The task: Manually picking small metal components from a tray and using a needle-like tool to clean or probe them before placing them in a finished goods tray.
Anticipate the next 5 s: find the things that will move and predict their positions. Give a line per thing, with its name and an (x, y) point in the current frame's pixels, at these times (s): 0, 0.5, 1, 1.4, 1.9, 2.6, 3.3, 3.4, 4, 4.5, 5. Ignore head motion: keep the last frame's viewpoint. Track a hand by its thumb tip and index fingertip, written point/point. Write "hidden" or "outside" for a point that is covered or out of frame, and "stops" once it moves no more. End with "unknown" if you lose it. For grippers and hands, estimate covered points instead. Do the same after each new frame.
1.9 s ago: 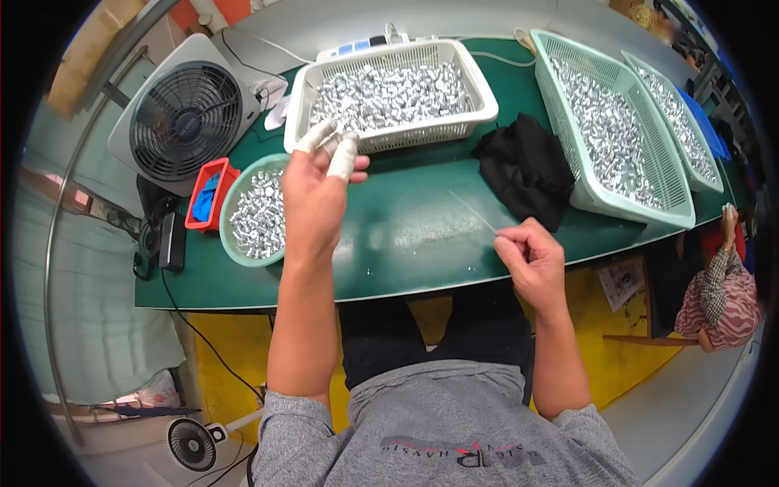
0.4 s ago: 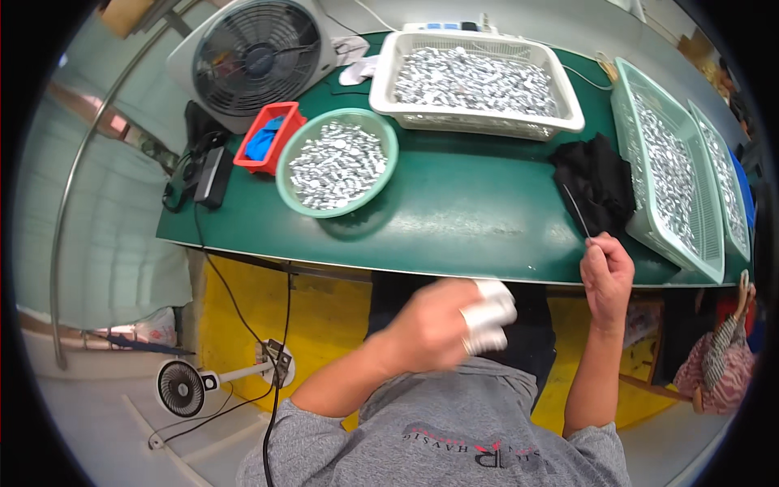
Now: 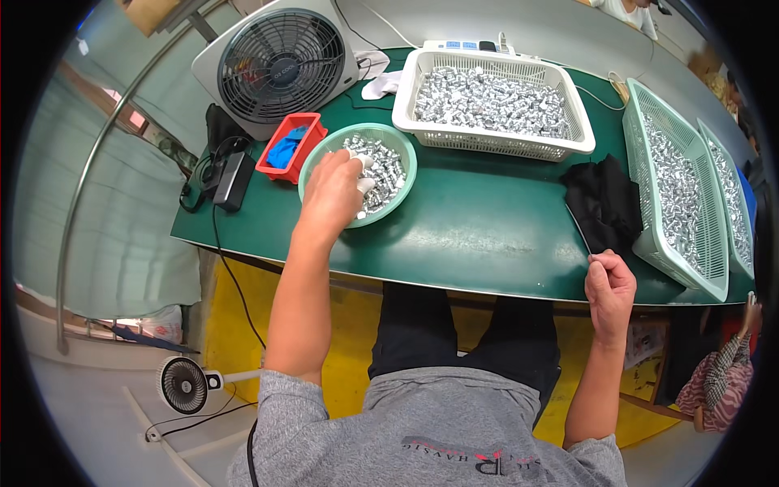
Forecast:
thin metal needle tool: (579, 231) (569, 238) (511, 266) (507, 264) (512, 266) (521, 273) (516, 270) (516, 270) (529, 274) (525, 279) (520, 273)
small silver metal component: hidden hidden (476, 229) (481, 233) (487, 239) (506, 250) (488, 240) (488, 242) (513, 258) (498, 246) (483, 234)
left hand: (366, 181)/(367, 167) (371, 176)/(372, 164) (462, 234)/(471, 225) (466, 238)/(472, 227) (475, 243)/(480, 231) (497, 252)/(503, 245) (473, 232)/(491, 229) (474, 233)/(491, 230) (501, 255)/(508, 251) (499, 259)/(501, 261) (469, 231)/(486, 221)
right hand: (595, 267)/(590, 264) (582, 270)/(579, 268) (526, 295)/(527, 293) (524, 294)/(522, 291) (530, 295)/(530, 295) (535, 301)/(536, 300) (530, 297)/(530, 300) (530, 297)/(531, 299) (540, 291)/(544, 293) (540, 301)/(543, 301) (538, 307)/(540, 308)

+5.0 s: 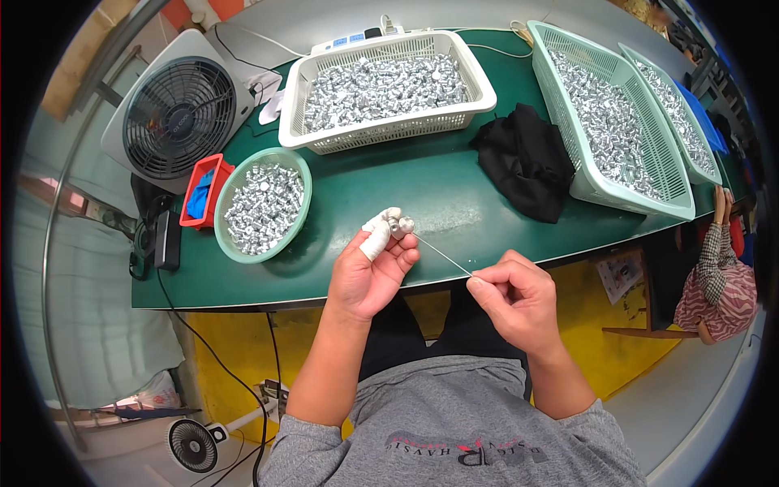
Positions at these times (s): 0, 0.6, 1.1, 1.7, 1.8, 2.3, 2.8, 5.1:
thin metal needle tool: (446, 256) (435, 258) (443, 261) (442, 261) (441, 264) (454, 248) (475, 199) (488, 190)
small silver metal component: (397, 226) (402, 234) (414, 239) (412, 241) (411, 244) (382, 224) hidden (399, 223)
left hand: (381, 228)/(397, 212) (381, 233)/(400, 219) (406, 249)/(407, 229) (408, 249)/(408, 233) (406, 250)/(406, 234) (387, 240)/(383, 222) (373, 230)/(371, 219) (394, 232)/(399, 210)
right hand: (475, 285)/(478, 285) (458, 281)/(462, 282) (470, 284)/(471, 288) (467, 281)/(469, 285) (467, 281)/(468, 284) (475, 271)/(476, 272) (500, 229)/(502, 231) (509, 220)/(513, 220)

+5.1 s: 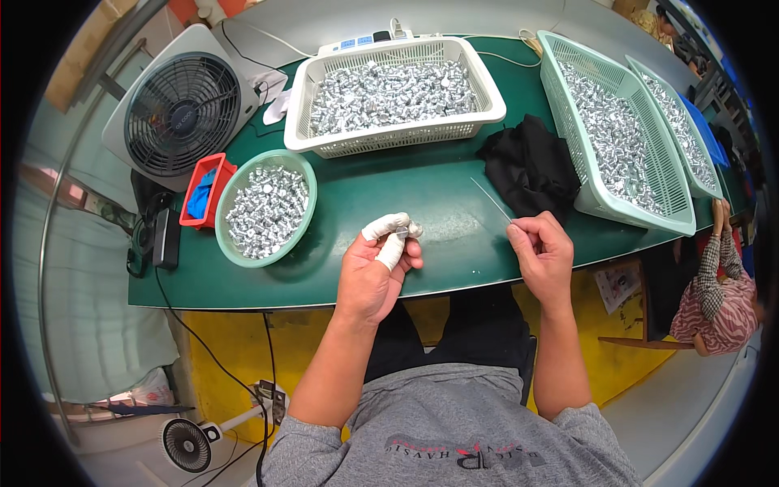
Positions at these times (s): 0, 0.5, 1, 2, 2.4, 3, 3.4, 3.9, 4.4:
thin metal needle tool: (492, 201) (492, 203) (496, 202) (455, 245) (442, 245) (429, 255) (427, 253) (434, 258) (436, 259)
left hand: (397, 240)/(403, 218) (361, 118)/(339, 89) (278, 205)/(281, 190) (393, 242)/(398, 218) (388, 240)/(394, 216) (371, 233)/(386, 217) (369, 233)/(388, 220) (376, 238)/(399, 231) (378, 239)/(400, 234)
right hand: (512, 231)/(516, 231) (511, 233)/(513, 232) (521, 226)/(519, 224) (484, 272)/(485, 263) (470, 276)/(471, 270) (455, 282)/(456, 276) (452, 280)/(454, 274) (460, 282)/(461, 278) (464, 282)/(463, 280)

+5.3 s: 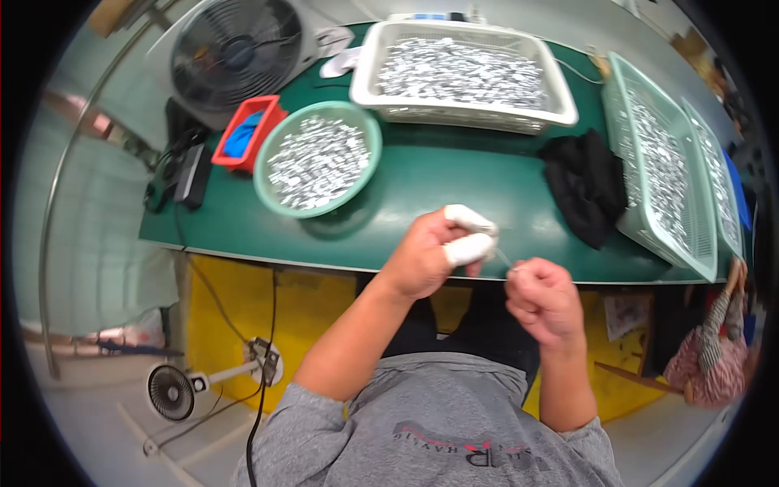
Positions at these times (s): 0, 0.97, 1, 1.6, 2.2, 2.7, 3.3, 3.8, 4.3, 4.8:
thin metal needle tool: (504, 258) (488, 247) (488, 247) (500, 253) (500, 255) (505, 245) (490, 242) (495, 253) (496, 251) (518, 242)
small silver metal component: hidden (453, 209) (453, 210) hidden hidden (447, 197) (455, 209) (469, 227) (468, 231) (464, 211)
left hand: (478, 237)/(482, 232) (435, 196)/(461, 209) (435, 197)/(462, 209) (470, 225)/(476, 233) (475, 245)/(476, 241) (428, 200)/(446, 187) (438, 210)/(458, 196) (458, 232)/(462, 216) (465, 237)/(466, 224) (461, 218)/(464, 202)
right hand: (512, 289)/(517, 279) (504, 274)/(506, 273) (504, 274)/(505, 273) (515, 273)/(519, 273) (517, 276)/(519, 274) (524, 275)/(527, 275) (509, 267)/(513, 268) (516, 277)/(520, 278) (515, 273)/(518, 274) (539, 261)/(540, 262)

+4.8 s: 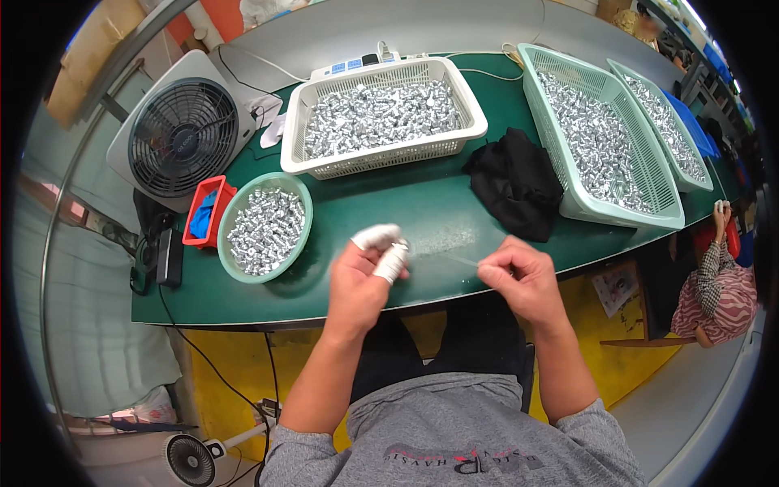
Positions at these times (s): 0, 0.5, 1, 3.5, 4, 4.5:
thin metal needle tool: (460, 259) (473, 230) (472, 216) (470, 222) stops
small silver metal component: (400, 245) (390, 241) (380, 236) (376, 242) (365, 242) (368, 242)
left hand: (400, 252)/(399, 237) (389, 246)/(388, 233) (368, 240)/(377, 223) (367, 253)/(373, 230) (353, 248)/(368, 234) (360, 251)/(370, 231)
right hand: (485, 271)/(486, 272) (498, 251)/(500, 250) (498, 239)/(499, 240) (494, 242)/(497, 241) unknown

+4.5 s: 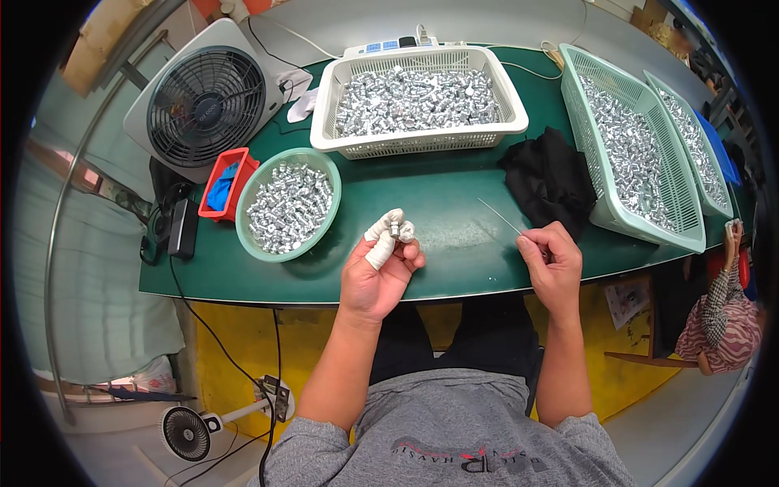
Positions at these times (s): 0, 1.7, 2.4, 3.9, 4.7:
thin metal needle tool: (502, 218) (500, 217) (503, 218) (495, 224) (455, 249)
left hand: (387, 237)/(399, 217) (398, 238)/(407, 218) (278, 197)/(271, 180) (299, 191)/(303, 183) (396, 221)/(414, 217)
right hand: (523, 241)/(525, 241) (523, 241)/(525, 241) (529, 239)/(529, 238) (517, 244)/(519, 234) (481, 271)/(481, 266)

